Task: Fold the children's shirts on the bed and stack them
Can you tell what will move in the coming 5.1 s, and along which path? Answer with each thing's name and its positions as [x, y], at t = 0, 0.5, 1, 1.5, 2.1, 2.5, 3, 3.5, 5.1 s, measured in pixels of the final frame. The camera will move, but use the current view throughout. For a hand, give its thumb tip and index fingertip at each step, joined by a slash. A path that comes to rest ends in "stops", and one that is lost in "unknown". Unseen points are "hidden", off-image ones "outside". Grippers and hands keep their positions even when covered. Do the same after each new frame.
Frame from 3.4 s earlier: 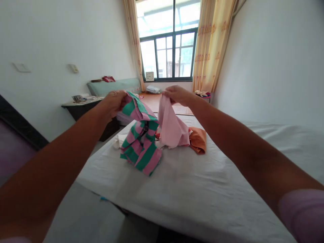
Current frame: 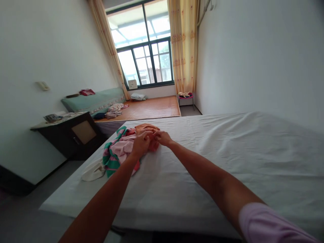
orange cartoon T-shirt: [150, 135] [187, 134] [186, 133] [190, 141] [192, 143] [184, 139] [182, 139] [182, 138] [206, 134]
left hand: [149, 137]/[154, 133] [166, 133]/[169, 130] [172, 142]/[174, 141] [159, 127]/[161, 127] [177, 155]/[179, 150] [156, 134]/[157, 131] [185, 154]/[187, 151] [167, 136]/[169, 132] [165, 108]/[162, 112]
right hand: [154, 138]/[152, 135] [212, 122]/[211, 119] [209, 134]/[207, 135] [214, 124]/[213, 123] [209, 139]/[207, 133] [215, 135]/[213, 134] [207, 140]/[205, 135] [206, 133]/[205, 130] [223, 103]/[221, 91]

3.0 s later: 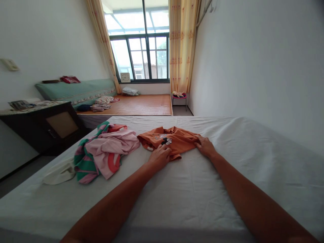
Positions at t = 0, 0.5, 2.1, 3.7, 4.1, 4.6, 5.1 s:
orange cartoon T-shirt: [170, 140] [169, 140] [193, 138] [183, 142] [183, 150] [180, 151] [180, 151]
left hand: [170, 157]/[173, 154] [153, 137]/[155, 133] [151, 105]/[147, 110] [145, 162]/[150, 155] [156, 139]/[155, 139] [146, 140]/[148, 138] [151, 130]/[154, 128]
right hand: [195, 143]/[193, 138] [194, 136]/[194, 133] [213, 106]/[213, 94] [226, 153]/[219, 149] [210, 132]/[208, 130] [207, 138]/[204, 137] [206, 138]/[204, 138]

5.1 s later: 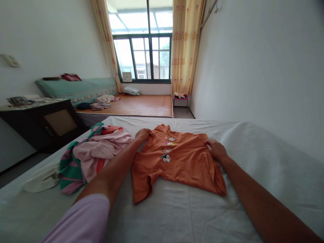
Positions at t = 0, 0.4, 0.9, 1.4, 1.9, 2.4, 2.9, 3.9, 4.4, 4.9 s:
orange cartoon T-shirt: [177, 157] [178, 158] [178, 159] [178, 159] [179, 160] [176, 153] [176, 146] [178, 154] stops
left hand: [148, 133]/[151, 131] [156, 142]/[159, 136] [157, 164]/[163, 154] [134, 178]/[143, 172] [137, 182]/[138, 182] [149, 150]/[151, 149] [149, 150]/[151, 141] [154, 147]/[156, 139] [158, 148]/[164, 145] [158, 153]/[158, 145]
right hand: [207, 144]/[205, 144] [208, 144]/[205, 145] [196, 164]/[195, 163] [221, 177]/[217, 173] [234, 193]/[229, 194] [217, 162]/[217, 160] [209, 158]/[208, 147] [219, 175]/[222, 177] [216, 161]/[219, 164] [195, 173]/[189, 160]

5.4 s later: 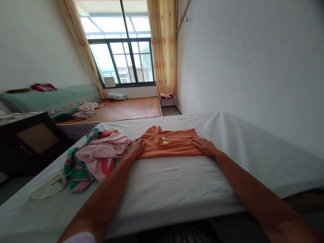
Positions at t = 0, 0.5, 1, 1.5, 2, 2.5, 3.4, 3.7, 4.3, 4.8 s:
left hand: [144, 142]/[144, 141] [142, 142]/[143, 141] [161, 140]/[163, 138] [161, 141]/[162, 133] [152, 144]/[151, 140] [152, 145]/[152, 140] [150, 145]/[149, 141] [144, 136]/[143, 140] [153, 129]/[153, 128] [147, 131]/[148, 131]
right hand: [194, 144]/[192, 139] [195, 143]/[193, 139] [196, 143]/[193, 139] [193, 143]/[186, 137] [197, 142]/[194, 140] [199, 140]/[198, 140] [190, 150]/[186, 143] [199, 137]/[198, 134] [189, 131]/[189, 131] [195, 133]/[195, 132]

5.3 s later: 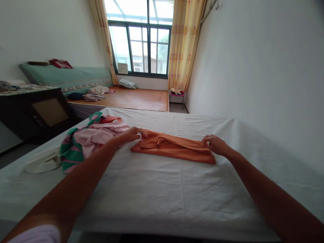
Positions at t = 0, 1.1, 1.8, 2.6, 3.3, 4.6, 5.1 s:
orange cartoon T-shirt: [174, 146] [176, 147] [174, 147] [177, 146] [140, 147] [178, 118] [229, 136]
left hand: [142, 137]/[147, 138] [160, 142]/[162, 136] [146, 137]/[141, 131] [144, 136]/[146, 132] [136, 128]/[140, 128] [145, 133]/[147, 130] [147, 141]/[150, 139]
right hand: [209, 145]/[205, 148] [208, 141]/[199, 133] [198, 143]/[196, 140] [203, 144]/[207, 146] [141, 128]/[146, 124] [188, 119]/[191, 118] [208, 133]/[208, 126]

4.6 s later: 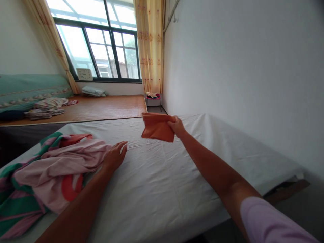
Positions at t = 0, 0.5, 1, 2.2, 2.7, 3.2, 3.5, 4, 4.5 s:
orange cartoon T-shirt: [158, 128] [204, 133] [209, 134] stops
pink T-shirt with coral collar: [63, 167] [63, 167] [75, 167] [142, 147] [149, 129] [148, 130] [153, 111] [153, 160] [155, 146]
left hand: [125, 147]/[127, 142] [128, 155]/[132, 152] [58, 174]/[65, 169] [118, 155]/[114, 150] [92, 130]/[94, 131] [104, 104]/[103, 106] [95, 106]/[92, 106] [108, 192]/[116, 177] [123, 145]/[121, 143]
right hand: [168, 123]/[170, 121] [187, 132]/[186, 125] [174, 144]/[170, 142] [167, 154]/[164, 140] [185, 112]/[182, 112] [183, 95]/[183, 97] [193, 95]/[191, 96] [191, 170]/[185, 167] [180, 141]/[181, 145]

